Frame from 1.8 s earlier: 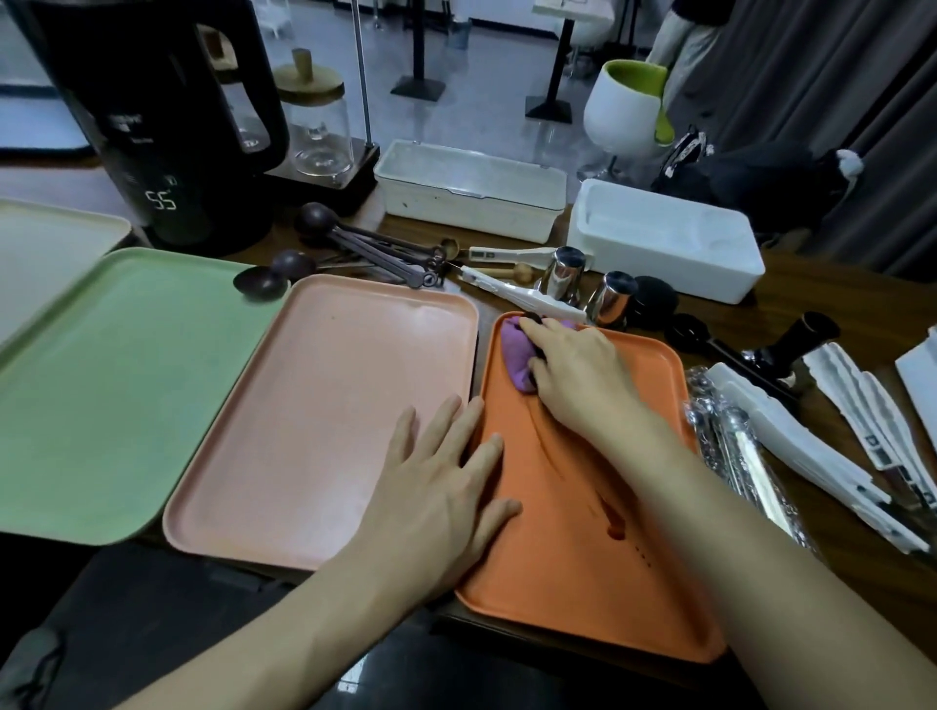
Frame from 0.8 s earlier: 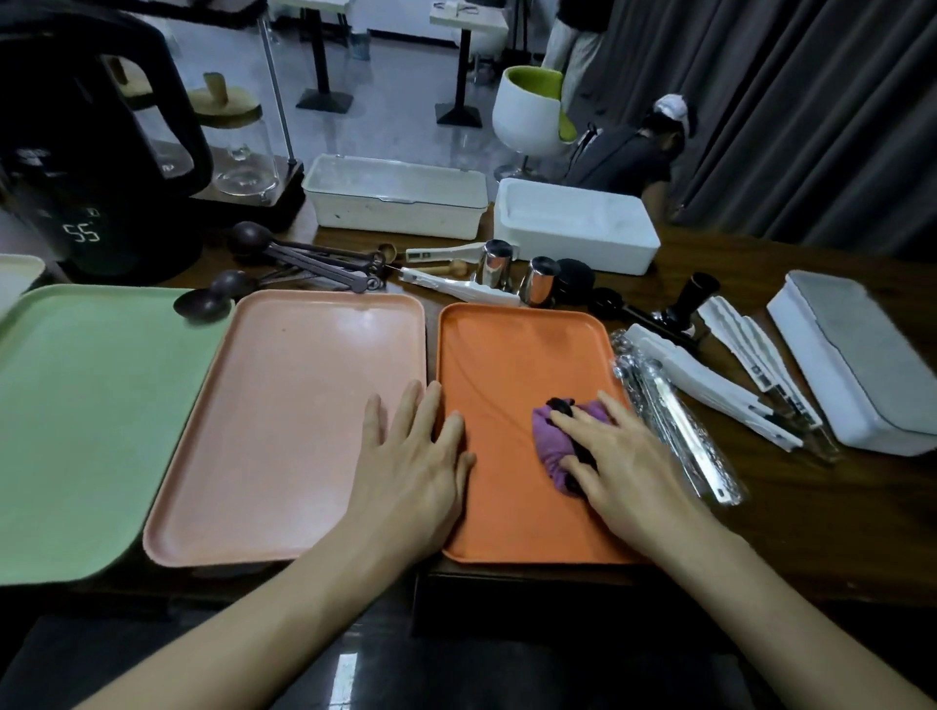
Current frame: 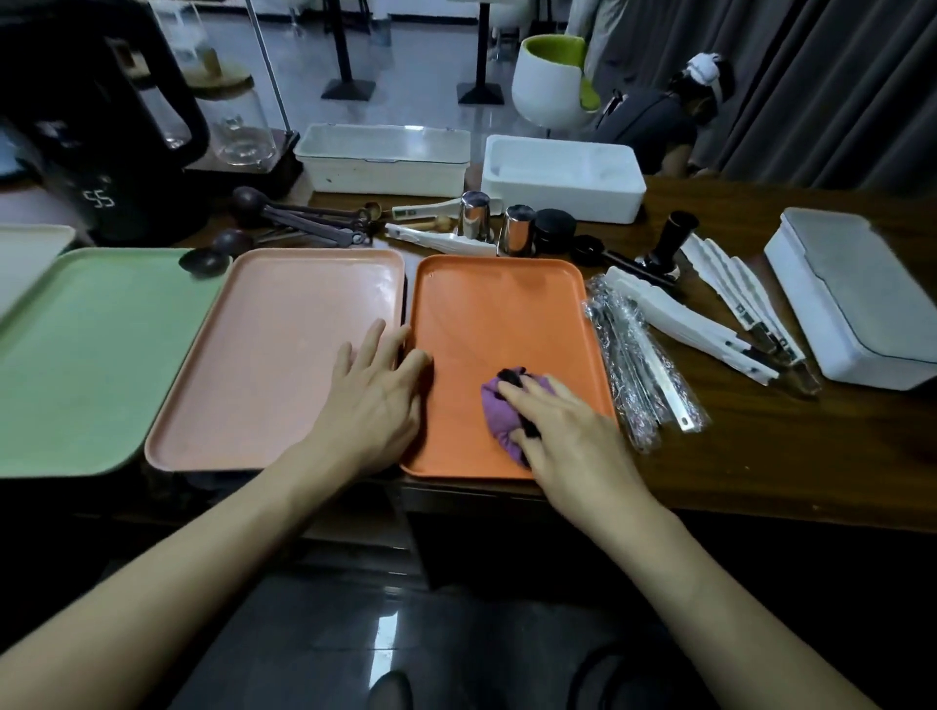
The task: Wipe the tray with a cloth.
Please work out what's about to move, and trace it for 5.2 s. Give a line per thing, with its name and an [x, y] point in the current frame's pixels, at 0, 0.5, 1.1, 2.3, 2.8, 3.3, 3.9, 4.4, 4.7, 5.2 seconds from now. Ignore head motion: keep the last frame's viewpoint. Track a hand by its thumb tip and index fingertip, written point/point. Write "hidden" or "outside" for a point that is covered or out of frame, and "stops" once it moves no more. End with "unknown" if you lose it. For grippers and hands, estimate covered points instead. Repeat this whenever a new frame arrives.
purple cloth: [512, 410] [568, 444] [426, 429] [430, 263] [480, 266] [465, 318] [422, 267] [442, 372] [530, 380] [525, 279]
left hand: [414, 387]/[420, 362] [411, 384]/[419, 356] [402, 383]/[419, 328] [401, 406]/[410, 382] [403, 402]/[410, 375] [409, 401]/[411, 376] [409, 400]/[422, 369] [406, 405]/[417, 381] [410, 400]/[420, 376] [411, 396]/[425, 362]
right hand: [516, 429]/[492, 375] [586, 452]/[542, 403] [442, 446]/[412, 392] [453, 282]/[451, 254] [493, 281]/[491, 261] [489, 342]/[473, 299] [448, 278]/[443, 257] [478, 413]/[454, 369] [553, 422]/[538, 367] [532, 299]/[527, 287]

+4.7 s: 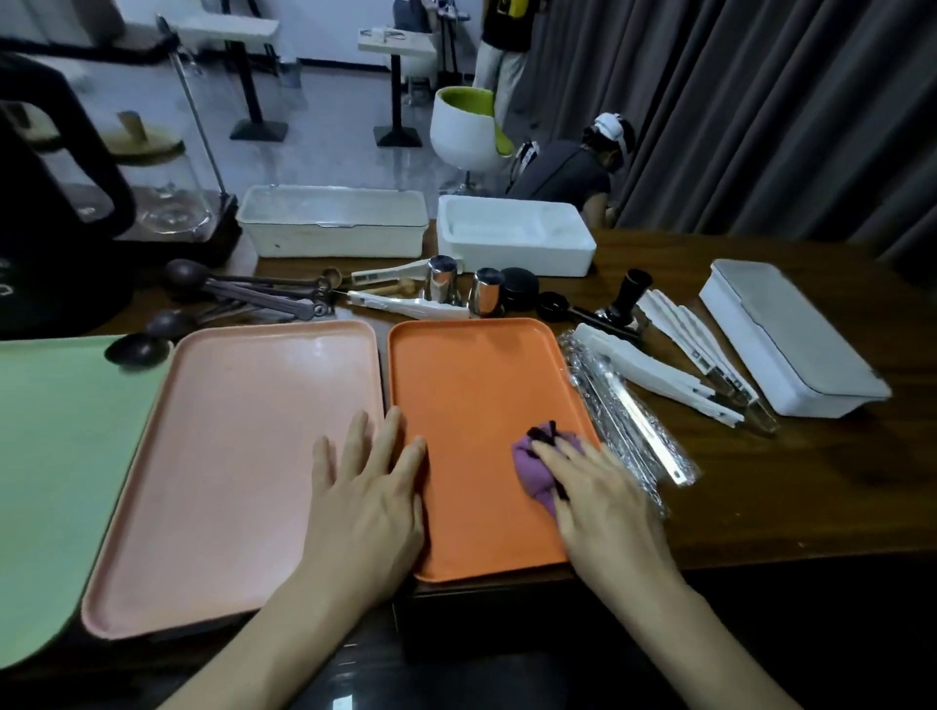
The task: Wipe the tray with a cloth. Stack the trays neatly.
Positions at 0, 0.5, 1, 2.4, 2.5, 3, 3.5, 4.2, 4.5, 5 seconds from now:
purple cloth: [543, 463] [512, 350] [512, 453] [792, 487] [778, 487] [762, 527] hidden hidden hidden hidden
left hand: [407, 491]/[408, 457] [408, 488]/[412, 441] [417, 487]/[408, 468] [518, 481]/[495, 436] [529, 499]/[504, 442] [335, 554]/[311, 464] outside outside outside outside
right hand: [556, 493]/[533, 437] [510, 362]/[502, 349] [500, 478]/[485, 420] [742, 479]/[751, 425] [740, 485]/[747, 430] [372, 532]/[368, 459] outside outside outside outside

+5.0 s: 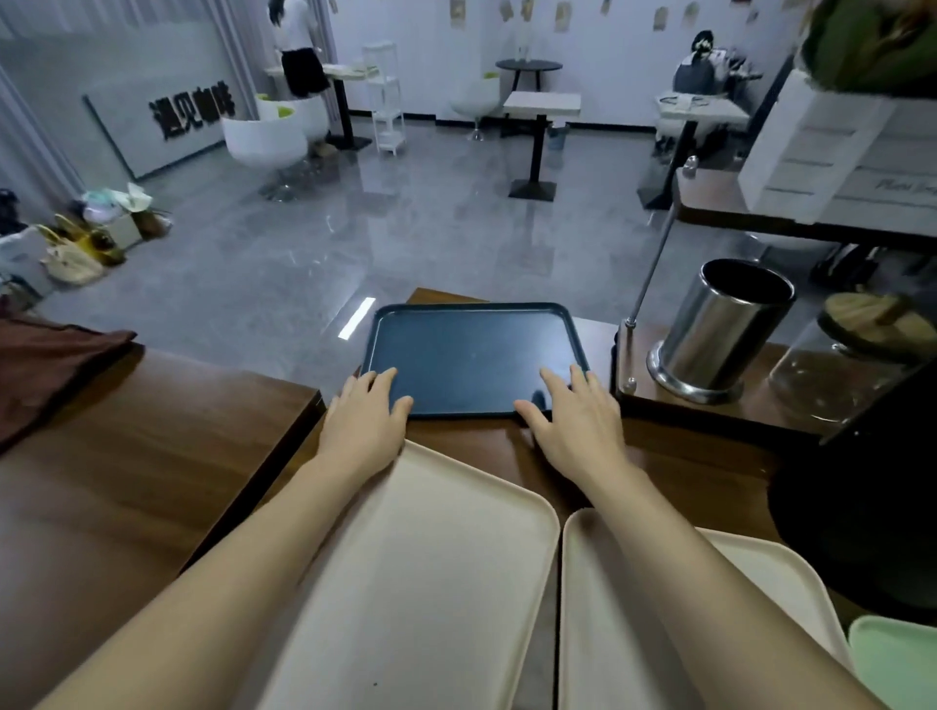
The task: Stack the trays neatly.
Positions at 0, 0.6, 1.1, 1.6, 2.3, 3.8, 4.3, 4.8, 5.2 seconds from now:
dark blue tray: [474, 359] [491, 349] [489, 362] [505, 379] [505, 379] [505, 379] hidden hidden hidden
cream tray: [410, 593] [410, 593] [410, 593] [379, 673] [332, 642] [471, 353] [460, 350] [465, 350] [479, 372]
cream tray: [688, 629] [688, 629] [688, 629] [688, 629] [688, 629] [688, 629] [688, 629] [688, 629] outside
left hand: [404, 392]/[387, 364] [419, 355]/[403, 328] [433, 381]/[403, 338] [337, 573]/[318, 518] outside [406, 361]/[394, 355] [401, 369]/[381, 347] [408, 371]/[395, 351] [591, 680]/[590, 603]
right hand: [520, 399]/[545, 371] [523, 393]/[569, 379] [512, 419]/[550, 407] [432, 638]/[422, 522] [430, 561]/[455, 488] [528, 403]/[552, 423] [519, 399]/[542, 410] [526, 406]/[539, 400] outside

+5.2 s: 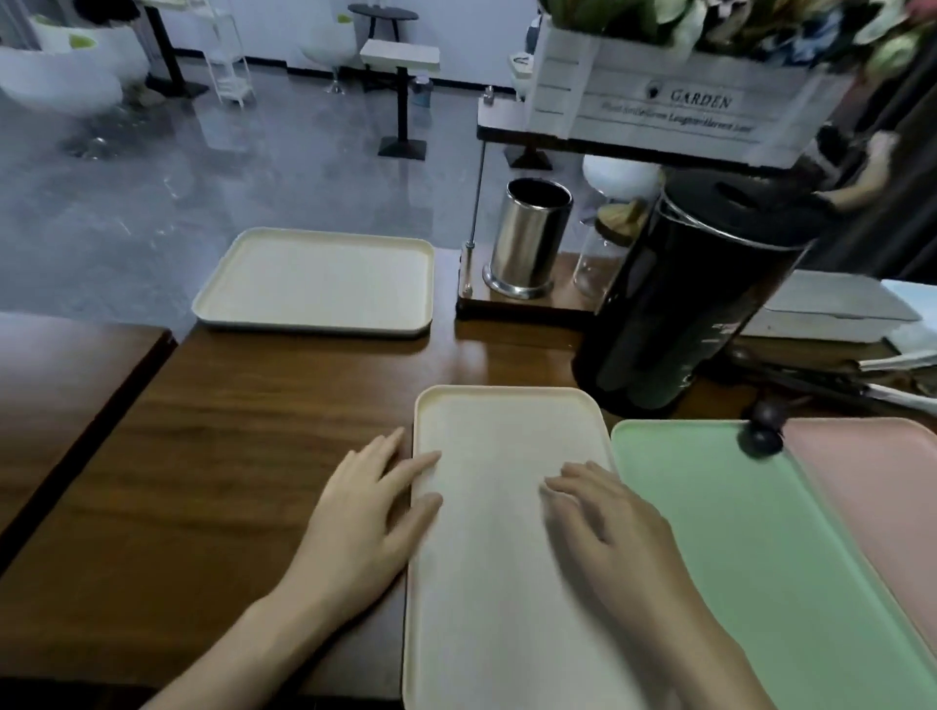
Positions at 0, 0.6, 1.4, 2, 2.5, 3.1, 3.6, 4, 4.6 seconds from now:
cream tray: [512, 549] [422, 489] [430, 480] [339, 362] [339, 260] [332, 287] [335, 285] [325, 279] [325, 279]
green tray: [769, 564] [769, 564] [769, 564] [769, 564] [769, 564] [769, 564] [769, 564] [769, 564] [783, 609]
left hand: [431, 492]/[434, 450] [307, 518]/[300, 454] [319, 525]/[303, 500] [213, 373]/[182, 352] [262, 259]/[243, 266] [249, 282]/[235, 270] [250, 276]/[245, 287] [424, 370]/[428, 347] [629, 530]/[628, 493]
right hand: [557, 498]/[537, 491] [491, 641]/[475, 546] [519, 526]/[561, 453] [416, 404]/[441, 376] [370, 286]/[405, 290] [369, 309]/[396, 316] [372, 301]/[405, 302] [521, 470]/[528, 440] outside/[670, 648]

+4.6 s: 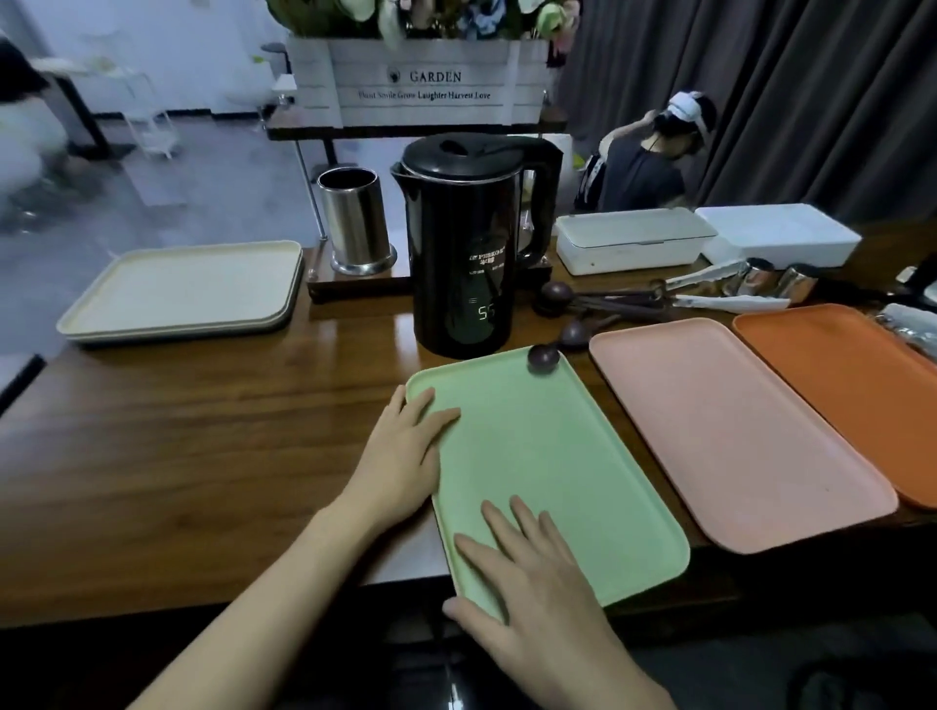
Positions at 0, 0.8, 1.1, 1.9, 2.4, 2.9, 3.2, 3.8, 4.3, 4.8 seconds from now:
green tray: [542, 471] [460, 452] [452, 450] [441, 473] [422, 478] [423, 475] [399, 482] [183, 301] [217, 295] [210, 295]
dark long-handled measuring spoon: [562, 351] [562, 351] [562, 351] [514, 349] [561, 327] stops
left hand: [427, 438]/[449, 415] [370, 436]/[370, 404] [362, 419]/[363, 401] [344, 442]/[346, 416] [334, 448]/[334, 420] [308, 476]/[289, 446] [289, 490]/[281, 463] [60, 301]/[65, 297] [116, 289]/[120, 283] [133, 285]/[117, 276]
right hand: [442, 597]/[448, 518] [522, 559]/[450, 534] [499, 543]/[464, 520] [548, 358]/[538, 350] [589, 319]/[578, 297] [473, 467]/[494, 423] [461, 464]/[483, 428] [209, 284]/[229, 275] [252, 288]/[277, 270] [238, 286]/[273, 280]

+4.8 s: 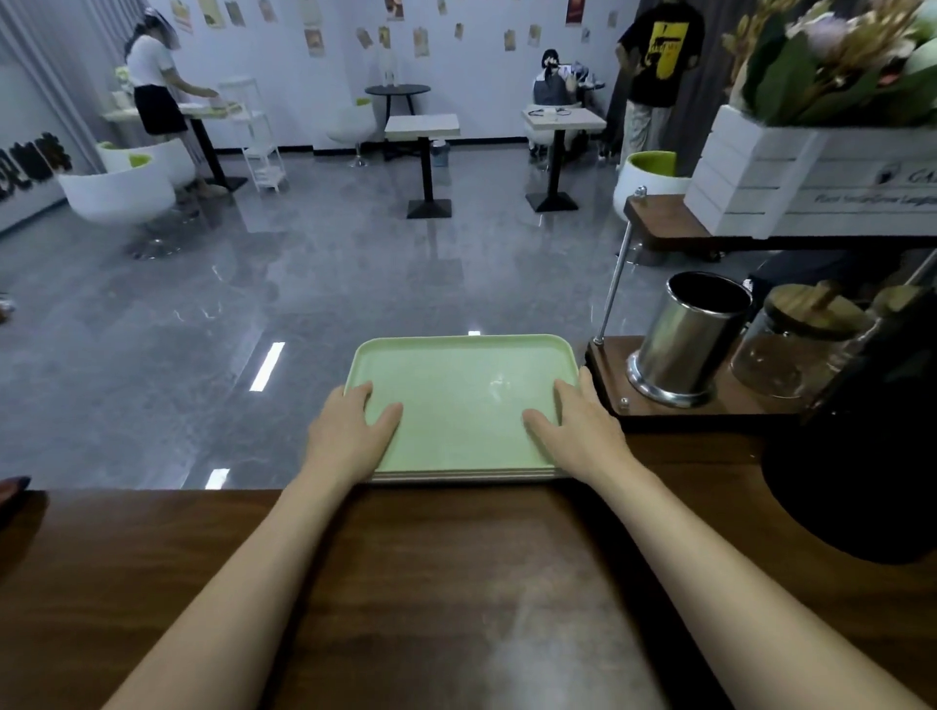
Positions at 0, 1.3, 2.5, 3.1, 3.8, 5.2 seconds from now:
green tray: [461, 404] [496, 408] stops
pink tray: hidden outside outside outside outside [461, 388]
left hand: [399, 401]/[367, 380] outside outside outside outside [386, 392]/[371, 384]
right hand: [526, 411]/[551, 397] outside outside outside outside [535, 414]/[547, 417]

